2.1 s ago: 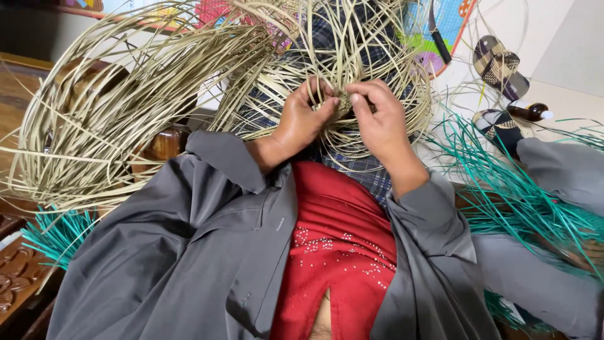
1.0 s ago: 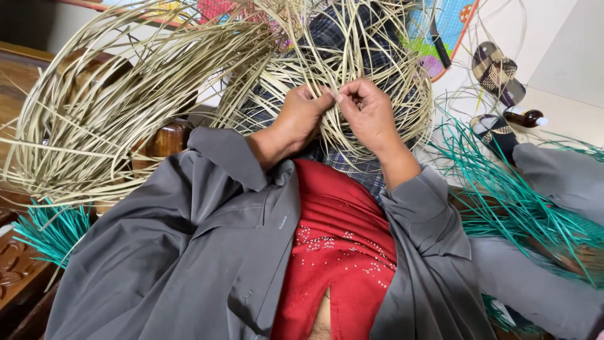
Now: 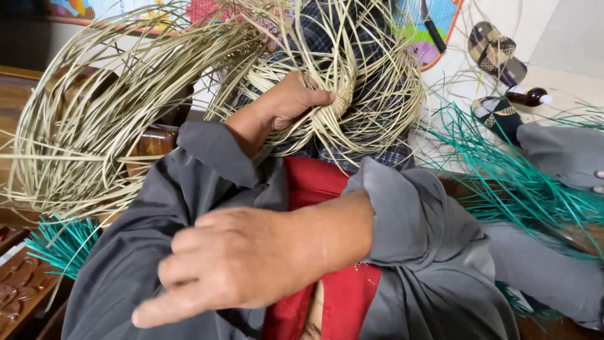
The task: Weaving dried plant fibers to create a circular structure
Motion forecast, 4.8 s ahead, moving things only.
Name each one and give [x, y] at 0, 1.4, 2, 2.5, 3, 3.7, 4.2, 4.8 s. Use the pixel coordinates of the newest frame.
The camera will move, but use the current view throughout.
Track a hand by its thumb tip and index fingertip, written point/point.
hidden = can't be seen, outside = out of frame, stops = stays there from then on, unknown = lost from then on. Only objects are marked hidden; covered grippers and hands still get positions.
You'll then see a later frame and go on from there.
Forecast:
partly woven straw piece with long loose strands: [338, 97] [337, 69] [315, 74] [314, 78] [322, 77] [311, 79] [308, 79] [304, 72]
left hand: [331, 99]/[322, 98] [315, 87]/[318, 82] [288, 84]/[284, 84] [283, 130]/[280, 116] [284, 69]/[281, 69] [154, 222]/[158, 199] [200, 141]/[196, 122] [270, 90]/[270, 96]
right hand: [186, 276]/[149, 276] [347, 97]/[357, 65] [319, 117]/[307, 77] [317, 118]/[305, 80] [315, 118]/[309, 79] [306, 120]/[298, 79] [306, 118]/[296, 77] [304, 118]/[292, 75]

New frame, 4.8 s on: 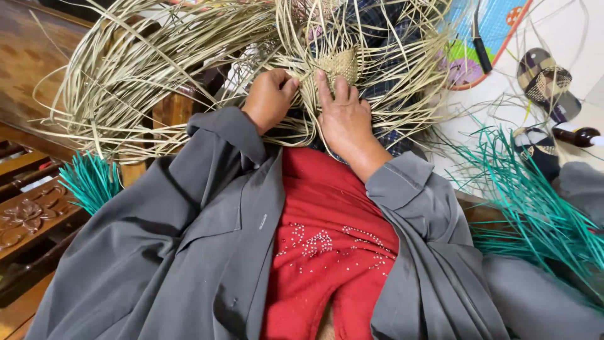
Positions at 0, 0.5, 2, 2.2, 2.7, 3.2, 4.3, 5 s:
partly woven straw piece with long loose strands: [333, 72] [334, 70] [328, 73] [329, 74] [334, 78] stops
left hand: [295, 83]/[294, 89] [304, 88]/[303, 96] [314, 94]/[319, 96] [317, 95]/[320, 97] [320, 93]/[323, 95] [324, 91]/[328, 93] [331, 94]/[329, 99] [329, 90]/[328, 96]
right hand: [324, 117]/[320, 72] [330, 111]/[315, 73] [301, 106]/[309, 107] [304, 109]/[311, 108] [329, 103]/[329, 106] [335, 103]/[333, 97] [328, 84]/[327, 80] [340, 97]/[341, 100]

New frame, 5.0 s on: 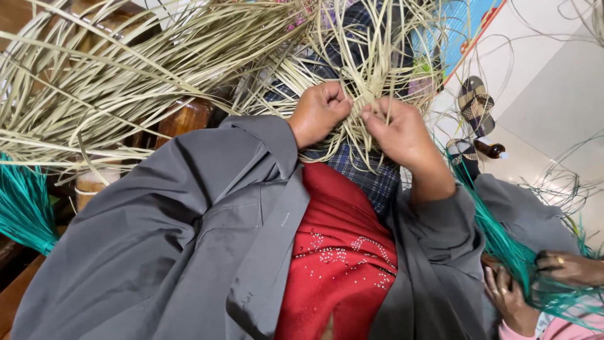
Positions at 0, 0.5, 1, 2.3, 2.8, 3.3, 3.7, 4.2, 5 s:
left hand: [349, 104]/[345, 110] [354, 106]/[349, 110] [350, 97]/[347, 98] [352, 89]/[351, 90] [353, 93]/[354, 91] [350, 92]/[353, 91] [351, 92]/[352, 91] [356, 89]/[354, 91] [357, 96]/[359, 93]
right hand: [369, 117]/[367, 120] [364, 115]/[364, 116] [363, 94]/[364, 82] [366, 102]/[368, 102] [373, 84]/[372, 72] [360, 103]/[365, 101] [391, 102]/[395, 97] [363, 101]/[364, 108] [366, 97]/[367, 92]

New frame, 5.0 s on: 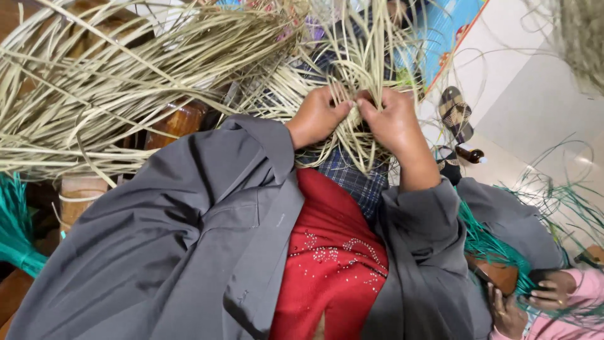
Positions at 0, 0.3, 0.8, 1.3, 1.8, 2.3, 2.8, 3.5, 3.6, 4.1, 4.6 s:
partly woven straw piece with long loose strands: [355, 106] [355, 107] [357, 109] [357, 109] [358, 108] [355, 108] [356, 106] [362, 101] [362, 105] [357, 107] [361, 117]
right hand: [359, 106]/[360, 102] [354, 104]/[362, 98] [372, 117]/[376, 115] [368, 110]/[372, 114] [369, 100]/[367, 96] [358, 99]/[358, 94] [364, 109]/[365, 109] [549, 115]/[548, 147] [534, 106]/[545, 127] [366, 100]/[365, 87] [370, 101]/[370, 94]

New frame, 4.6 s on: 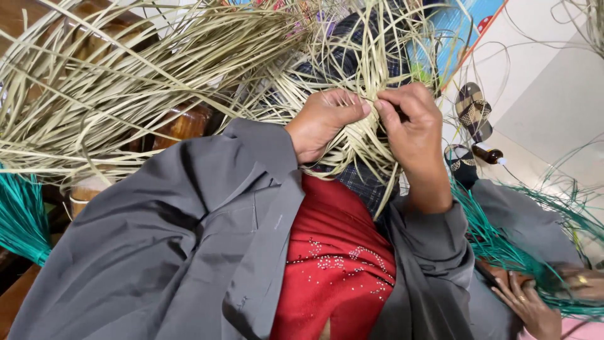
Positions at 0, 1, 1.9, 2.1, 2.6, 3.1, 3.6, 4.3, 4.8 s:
partly woven straw piece with long loose strands: [368, 117] [371, 119] [368, 116] [366, 117] [366, 113] [363, 115] [363, 121] [389, 120] [369, 114]
left hand: [361, 104]/[357, 104] [368, 112]/[359, 107] [369, 111]/[355, 96] [367, 109]/[353, 90] [364, 109]/[356, 89] [359, 110]/[356, 99] [362, 102]/[361, 105] [373, 120]/[364, 118] [365, 105]/[367, 103]
right hand: [377, 101]/[377, 94] [383, 102]/[380, 100] [373, 96]/[368, 94] [371, 96]/[369, 93] [370, 94]/[365, 92] [363, 95]/[355, 92] [367, 104]/[364, 105] [331, 150]/[338, 150] [258, 252]/[253, 245]

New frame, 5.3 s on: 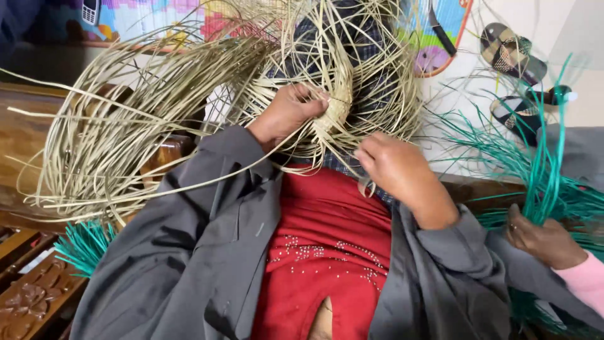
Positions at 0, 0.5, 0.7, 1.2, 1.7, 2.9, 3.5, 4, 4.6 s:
partly woven straw piece with long loose strands: [334, 102] [330, 101] [330, 102] [328, 107] [321, 107] [335, 112] [337, 112] [333, 109] [332, 109]
left hand: [327, 102]/[324, 97] [312, 112]/[310, 109] [307, 115]/[307, 112] [313, 113]/[316, 109] [306, 110]/[311, 105] [321, 110]/[323, 111] [324, 111]/[326, 111] [324, 108]/[327, 107] [322, 106]/[326, 107]
right hand: [357, 151]/[366, 152] [345, 123]/[342, 110] [346, 126]/[345, 119] [334, 104]/[325, 98] [316, 118]/[316, 116] [335, 116]/[341, 117] [340, 121]/[344, 123] [335, 118]/[335, 117] [328, 118]/[332, 117]

